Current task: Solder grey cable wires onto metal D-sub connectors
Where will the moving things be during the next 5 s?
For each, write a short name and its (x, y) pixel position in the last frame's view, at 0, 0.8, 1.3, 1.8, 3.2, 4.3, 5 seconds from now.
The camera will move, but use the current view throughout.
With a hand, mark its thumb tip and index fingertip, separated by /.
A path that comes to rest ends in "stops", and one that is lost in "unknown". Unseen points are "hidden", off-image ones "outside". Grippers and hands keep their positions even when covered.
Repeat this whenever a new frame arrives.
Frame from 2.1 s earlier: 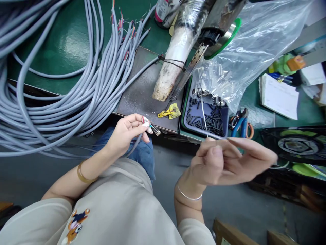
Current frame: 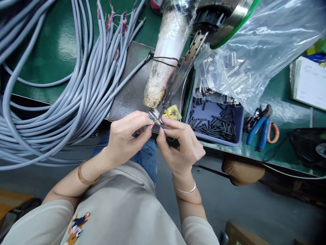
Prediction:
grey cable with metal D-sub connector: (155, 118) (156, 116) (153, 120) (145, 139) (154, 145) (157, 147) (156, 146)
left hand: (150, 123)/(154, 128) (150, 123)/(155, 126) (149, 127)/(155, 131) (144, 146)/(136, 143) (147, 155)/(150, 159) (149, 150)/(143, 142) (149, 150)/(145, 142)
right hand: (159, 128)/(159, 134) (159, 125)/(158, 127) (157, 131)/(155, 134) (198, 162)/(193, 165) (159, 145)/(162, 149) (162, 145)/(164, 148) (161, 144)/(164, 145)

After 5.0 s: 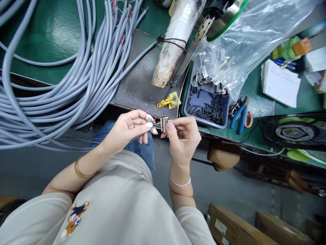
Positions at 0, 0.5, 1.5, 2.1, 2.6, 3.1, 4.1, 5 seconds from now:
grey cable with metal D-sub connector: (162, 125) (163, 123) (157, 118) (159, 108) (162, 99) (162, 100) (164, 98) (163, 122)
left hand: (159, 126)/(152, 123) (150, 132)/(158, 134) (158, 128)/(152, 124) (158, 116)/(149, 114) (157, 107)/(154, 107) (159, 108)/(153, 106) (162, 107)/(156, 104) (154, 103)/(160, 117)
right hand: (166, 124)/(168, 126) (170, 125)/(171, 130) (162, 126)/(159, 125) (163, 118)/(164, 120) (167, 111)/(169, 115) (168, 111)/(168, 115) (166, 107)/(168, 110) unknown

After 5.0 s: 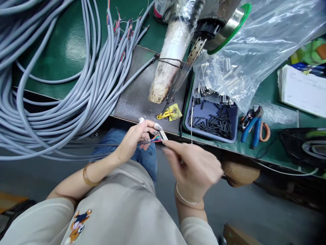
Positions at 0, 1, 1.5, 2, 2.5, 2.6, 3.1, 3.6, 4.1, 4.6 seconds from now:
grey cable with metal D-sub connector: (161, 136) (155, 139) (158, 131) (160, 136) (157, 132) (156, 133) (152, 139) (154, 139) (153, 125) (158, 112)
thin metal pick: hidden hidden hidden hidden hidden hidden (173, 119) (180, 119) (177, 111) (175, 104)
small black heat-shrink sleeve: hidden (205, 120) (220, 116) (166, 131) (156, 138) (151, 140) (151, 141) (152, 141) hidden hidden
left hand: (150, 118)/(158, 130) (151, 146)/(148, 142) (157, 136)/(152, 134) (157, 143)/(156, 141) (154, 144)/(154, 137) (150, 143)/(153, 136) (151, 144)/(153, 138) (154, 144)/(152, 140) (154, 134)/(144, 132) (156, 121)/(150, 120)

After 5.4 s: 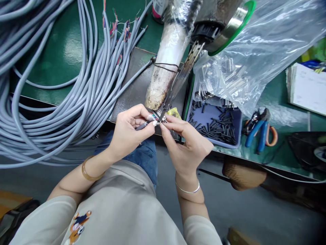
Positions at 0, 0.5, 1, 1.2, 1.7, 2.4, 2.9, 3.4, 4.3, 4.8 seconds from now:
grey cable with metal D-sub connector: (158, 118) (157, 119) (153, 160) (152, 160) (141, 162) stops
thin metal pick: hidden hidden (196, 129) (192, 125) (190, 100) (196, 110) (196, 110) (198, 113) (180, 110) (180, 108)
grey cable with stripped coloured wires: hidden hidden hidden hidden hidden hidden hidden (112, 100) (148, 135) (150, 135)
bundle of grey cables: (70, 112) (70, 112) (70, 112) (70, 112) (28, 95) outside outside (24, 114) stops
left hand: (158, 124)/(150, 123) (157, 129)/(149, 128) (145, 167)/(146, 170) (137, 164)/(141, 164) (104, 107)/(89, 81) (63, 131)/(58, 103) (60, 144)/(49, 122) (114, 97)/(117, 95) (158, 143)/(150, 135) (161, 142)/(151, 138)
right hand: (163, 126)/(162, 127) (162, 130)/(162, 133) (190, 161)/(183, 159) (170, 146)/(167, 140) (165, 122)/(164, 116) (184, 128)/(181, 123) (189, 127)/(187, 123) (203, 131)/(198, 122) (155, 134)/(152, 137) (157, 134)/(155, 138)

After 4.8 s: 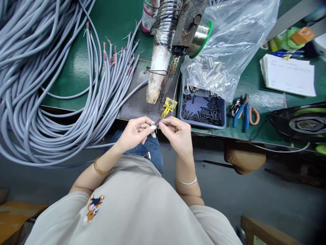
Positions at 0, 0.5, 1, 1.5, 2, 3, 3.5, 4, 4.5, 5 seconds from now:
grey cable with stripped coloured wires: (153, 125) (152, 126) (151, 127) (151, 127) (151, 127) (151, 128) (151, 129) (152, 133) (152, 134) (152, 131)
left hand: (163, 128)/(155, 127) (158, 127)/(151, 128) (159, 131)/(151, 128) (158, 128)/(151, 129) (157, 128)/(150, 128) (157, 132)/(150, 132) (152, 128)/(149, 134) (154, 135)/(152, 140) (154, 137)/(151, 141) (154, 132)/(152, 135)
right hand: (159, 124)/(158, 128) (157, 125)/(157, 128) (156, 125)/(156, 127) (156, 125)/(157, 129) (156, 124)/(155, 127) (157, 127)/(155, 129) (155, 127)/(154, 130) (156, 131)/(155, 132) (157, 133)/(155, 136) (156, 131)/(156, 134)

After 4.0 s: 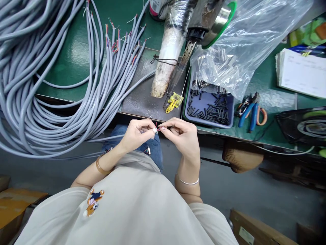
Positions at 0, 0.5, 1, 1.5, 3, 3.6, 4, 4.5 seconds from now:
thin metal pick: (182, 99) (182, 100) (182, 99) (181, 94) (186, 126) (176, 108) stops
grey cable with stripped coloured wires: (155, 129) (154, 131) (155, 127) (156, 128) (142, 137) (152, 131) (155, 127) (153, 126)
left hand: (156, 132)/(154, 136) (157, 134)/(154, 137) (158, 129)/(155, 131) (158, 130)/(154, 131) (142, 139)/(141, 143) (157, 132)/(151, 135) (160, 127)/(152, 131) (157, 124)/(150, 130)
right hand: (160, 128)/(158, 129) (160, 130)/(158, 132) (159, 127)/(159, 131) (160, 123)/(160, 129) (163, 153)/(159, 145) (157, 127)/(156, 133) (163, 124)/(160, 126) (160, 126)/(159, 132)

